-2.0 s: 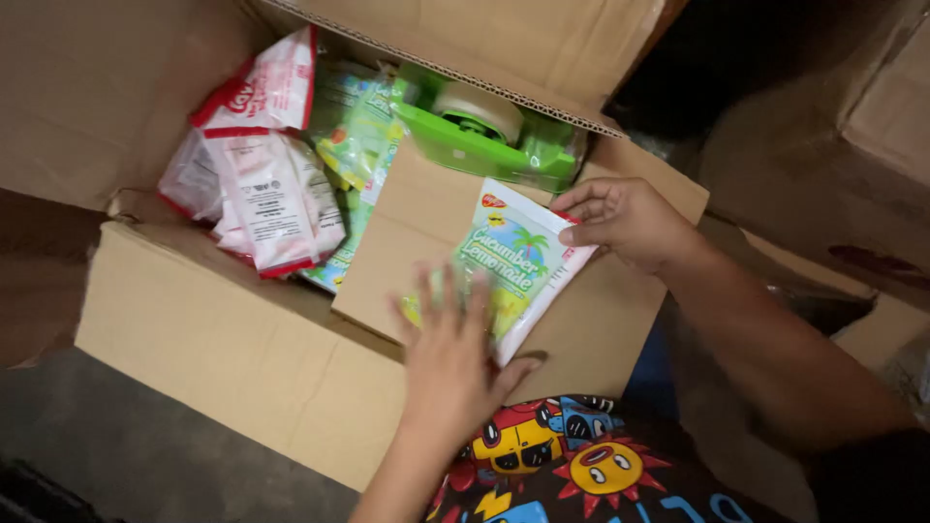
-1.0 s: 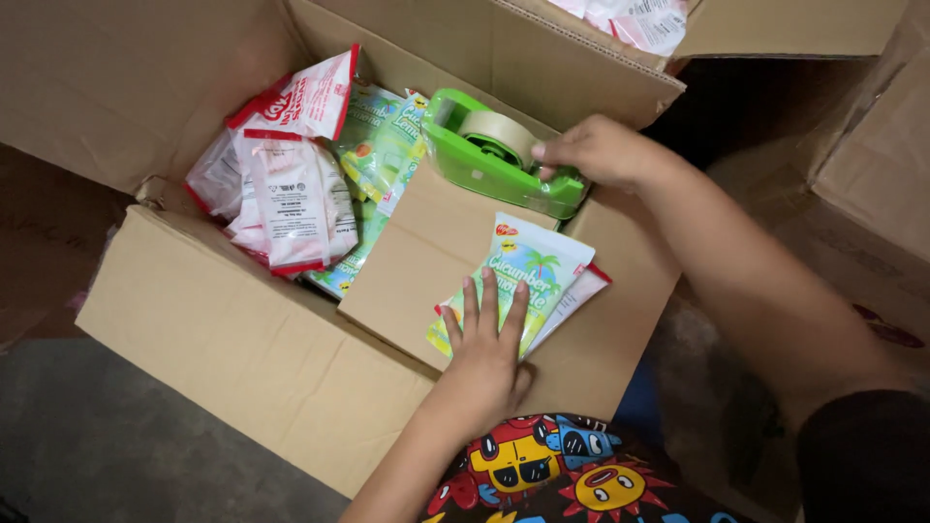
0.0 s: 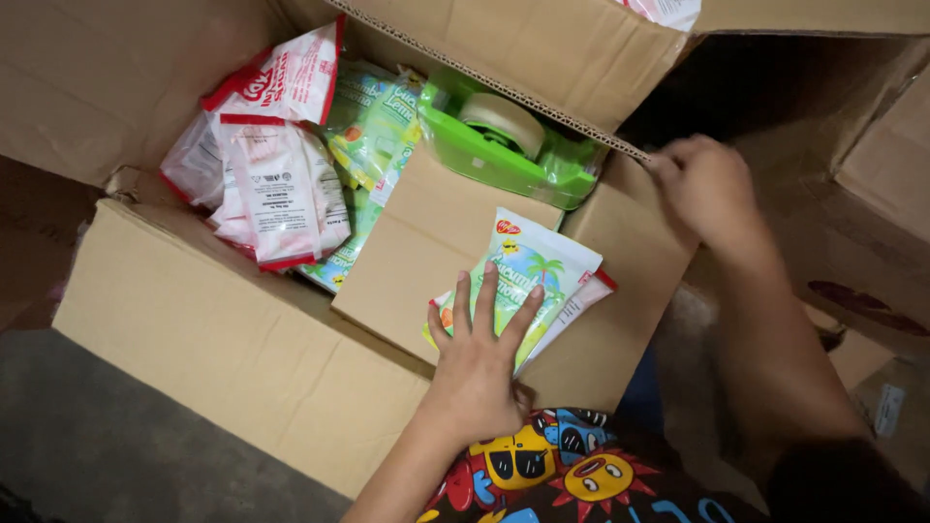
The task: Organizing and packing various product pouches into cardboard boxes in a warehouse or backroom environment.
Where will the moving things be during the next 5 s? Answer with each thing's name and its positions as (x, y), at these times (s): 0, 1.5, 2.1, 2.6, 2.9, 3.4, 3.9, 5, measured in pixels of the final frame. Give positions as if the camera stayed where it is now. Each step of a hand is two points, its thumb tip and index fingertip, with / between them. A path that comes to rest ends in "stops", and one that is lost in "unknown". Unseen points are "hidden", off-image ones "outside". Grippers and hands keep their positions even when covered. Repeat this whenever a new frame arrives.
cucumber lemonade and sugar pouch bundle: (523, 291) (503, 310) (432, 282) outside outside outside hidden hidden
red and white 10X sugar pouch: (276, 192) (276, 192) (276, 192) (262, 188) (261, 192) (308, 210) (459, 273) (456, 272)
left hand: (514, 393)/(538, 286) (465, 385)/(457, 265) (321, 268)/(276, 222) (300, 238)/(288, 213) (306, 240)/(290, 218) (301, 196)/(286, 207) (341, 323)/(345, 281) (425, 284)/(414, 283)
right hand: (656, 160)/(662, 157) (614, 291)/(601, 257) (454, 299)/(419, 231) outside outside (501, 331)/(493, 309) (509, 230)/(481, 217) (482, 330)/(478, 256)

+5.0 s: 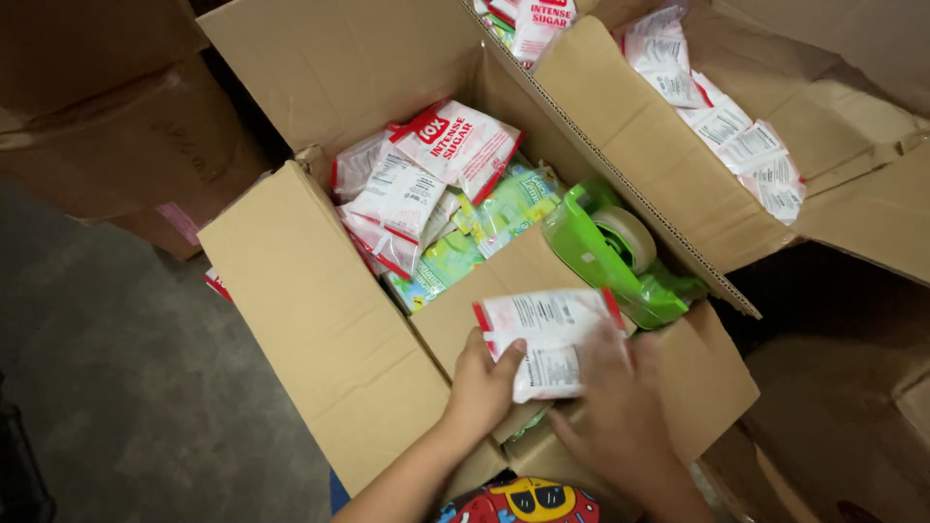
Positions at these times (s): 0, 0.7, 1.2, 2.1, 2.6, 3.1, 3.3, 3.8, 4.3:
red and white 10X sugar pouch: (552, 343) (576, 401) (576, 401) (592, 341) (684, 336) (648, 333) (635, 313) (507, 290) (524, 285)
green cucumber lemonade pouch: hidden hidden (452, 218) (485, 312) (538, 332) (523, 314) (490, 281) hidden hidden
left hand: (520, 341)/(505, 336) (442, 231)/(442, 229) (467, 212)/(470, 226) (488, 344)/(500, 326) (483, 357)/(491, 335) (535, 354)/(553, 295) (541, 332)/(560, 273) (461, 262)/(449, 233) (493, 340)/(540, 295)
right hand: (556, 403)/(588, 339) (598, 454)/(560, 399) (602, 446)/(565, 399) (582, 394)/(577, 362) (693, 381)/(695, 349) (661, 371)/(665, 331) (668, 369)/(672, 320) (563, 311)/(571, 306) (563, 303)/(563, 300)

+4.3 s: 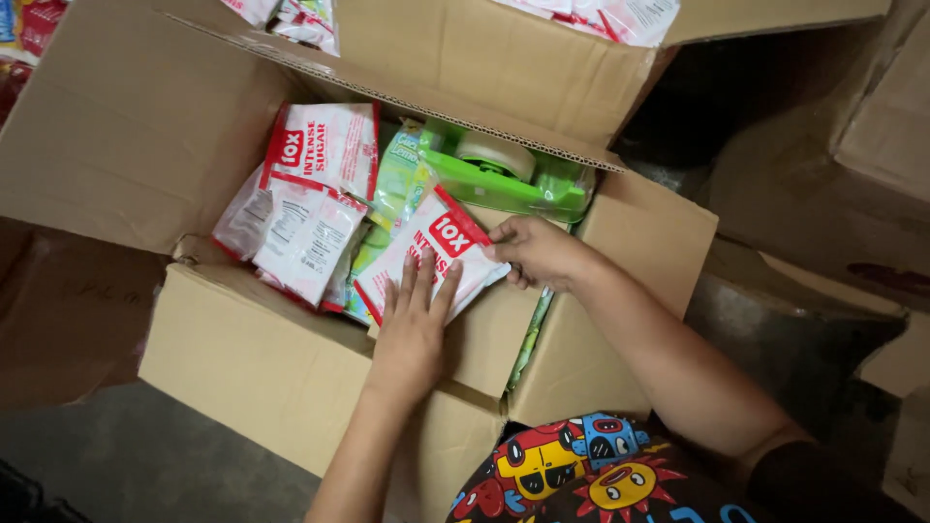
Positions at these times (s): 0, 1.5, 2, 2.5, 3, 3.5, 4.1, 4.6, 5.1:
red and white 10X sugar pouch: (433, 261) (488, 308) (503, 307) (499, 309) (571, 291) (572, 335) (574, 318) (593, 307) (588, 308)
green cucumber lemonade pouch: hidden (557, 311) (579, 313) (542, 339) (502, 368) (535, 308) (522, 295) stops
left hand: (437, 326)/(451, 263) (522, 372)/(511, 308) (539, 372)/(508, 307) (531, 371)/(516, 311) (473, 374)/(497, 313) (531, 357)/(503, 275) (556, 361)/(541, 303) (551, 363)/(535, 308) (549, 360)/(533, 307)
right hand: (487, 252)/(489, 247) (597, 187)/(610, 180) (558, 338)/(573, 256) (572, 356)/(580, 279) (591, 370)/(566, 253) (570, 291)/(571, 241) (596, 324)/(558, 302) (555, 144)/(561, 147) (529, 154)/(545, 181)

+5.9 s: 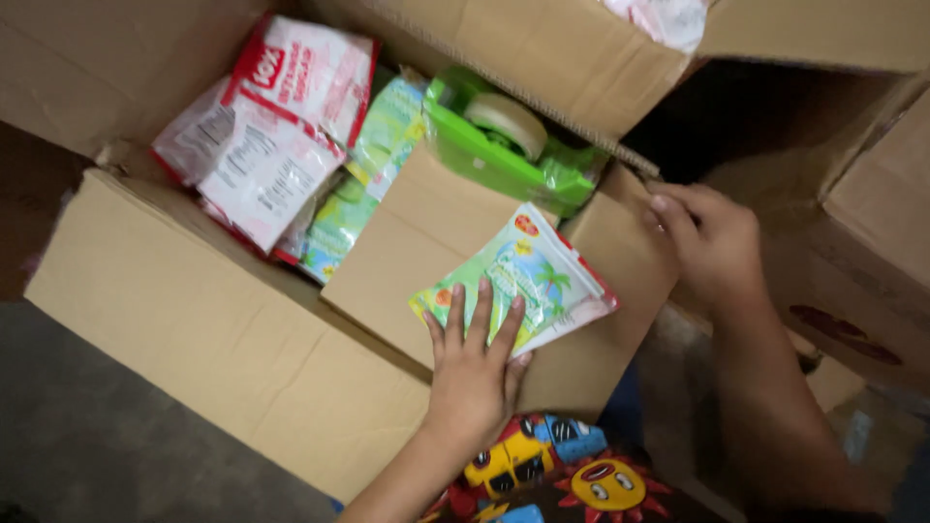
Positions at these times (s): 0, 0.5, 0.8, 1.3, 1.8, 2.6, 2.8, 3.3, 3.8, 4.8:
red and white 10X sugar pouch: (577, 311) (586, 278) (571, 307) (573, 294) (422, 228) hidden hidden hidden hidden hidden
green cucumber lemonade pouch: (506, 288) (512, 283) (507, 278) (514, 288) (420, 129) outside stops
red and white 10X sugar pouch: (272, 171) (272, 171) (272, 171) (272, 171) (272, 171) (279, 168) (263, 174) (454, 277) (498, 264) (581, 303)
green cucumber lemonade pouch: hidden hidden hidden hidden hidden hidden hidden hidden (370, 193) (450, 287)
left hand: (527, 354)/(519, 297) (528, 353)/(516, 294) (527, 349)/(530, 298) (520, 356)/(525, 302) (382, 281)/(392, 223) (328, 180)/(300, 150) (322, 185)/(284, 156) (409, 258)/(417, 237) (375, 149)/(364, 167) (451, 296)/(371, 229)
right hand: (658, 200)/(654, 189) (531, 324)/(556, 251) (565, 347)/(583, 258) (567, 326)/(604, 264) (542, 290)/(553, 275) (532, 295)/(536, 273) (529, 291)/(533, 270) (496, 302)/(499, 262) (521, 286)/(527, 256) (606, 319)/(594, 284)

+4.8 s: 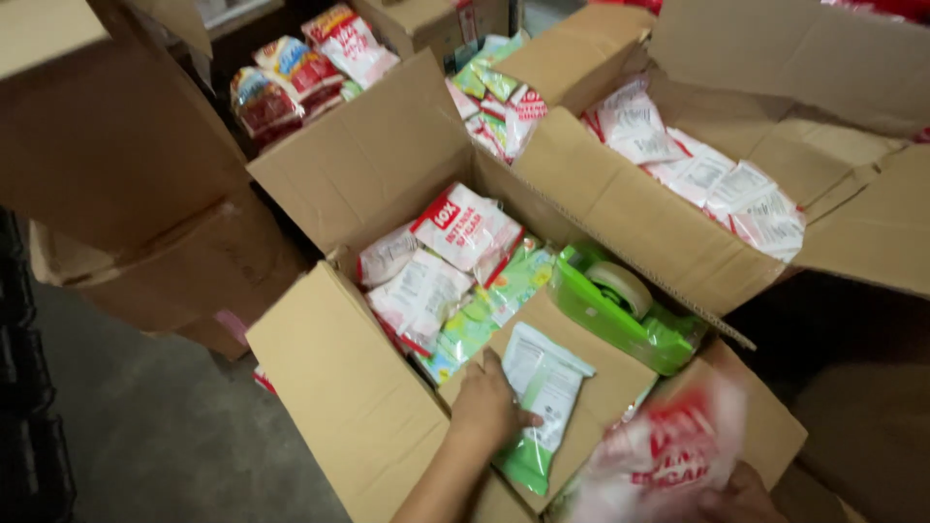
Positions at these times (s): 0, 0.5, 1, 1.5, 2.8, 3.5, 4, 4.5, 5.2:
red and white 10X sugar pouch: (661, 458) (700, 433) (575, 380) (661, 396) (646, 441) (659, 431) (662, 431) (668, 425) (655, 437)
green cucumber lemonade pouch: (538, 404) (541, 410) (495, 407) (530, 388) (581, 423) (596, 425) (607, 425) (606, 424) (595, 427)
left hand: (537, 413)/(485, 338) (532, 438)/(532, 383) (521, 443)/(512, 354) (514, 435)/(513, 347) (541, 466)/(572, 398) (548, 474)/(574, 406) (582, 482)/(581, 409) (587, 482)/(585, 398) (598, 479)/(615, 420)
right hand: (689, 487)/(677, 447) (672, 445)/(653, 426) (638, 389)/(627, 375) (668, 379)/(647, 368) (628, 449)/(614, 417) (653, 281)/(647, 307) (707, 321)/(697, 322) (738, 386)/(727, 363) (634, 469)/(665, 396)

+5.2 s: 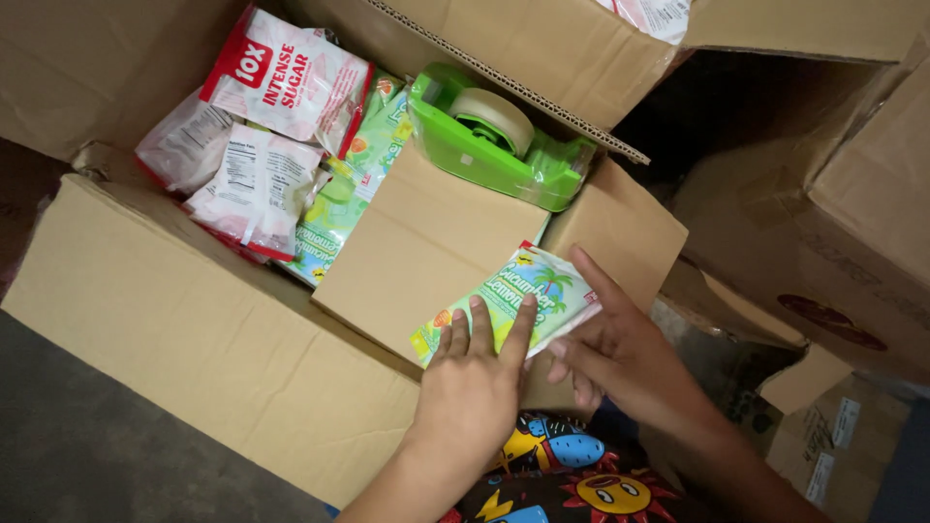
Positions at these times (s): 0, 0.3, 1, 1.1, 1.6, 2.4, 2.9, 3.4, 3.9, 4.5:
red and white 10X sugar pouch: (574, 317) (576, 318) (472, 298) (475, 350) (521, 356) (547, 324) (543, 326) (547, 321) (509, 345) (538, 322)
green cucumber lemonade pouch: (509, 308) (511, 307) (449, 294) (440, 292) (486, 296) stops
left hand: (519, 360)/(528, 296) (522, 357)/(521, 296) (408, 336)/(395, 274) (386, 339)/(319, 269) (518, 382)/(480, 298) (510, 362)/(485, 307) (512, 362)/(485, 307) (512, 359)/(484, 305) (510, 359)/(491, 304) (509, 355)/(491, 299)
right hand: (555, 343)/(577, 252) (561, 353)/(549, 333) (539, 379)/(524, 307) (533, 344)/(501, 279) (555, 342)/(520, 313) (558, 120)/(551, 147) (595, 151)/(589, 151) (646, 223)/(636, 234) (517, 333)/(545, 259) (553, 351)/(571, 267)

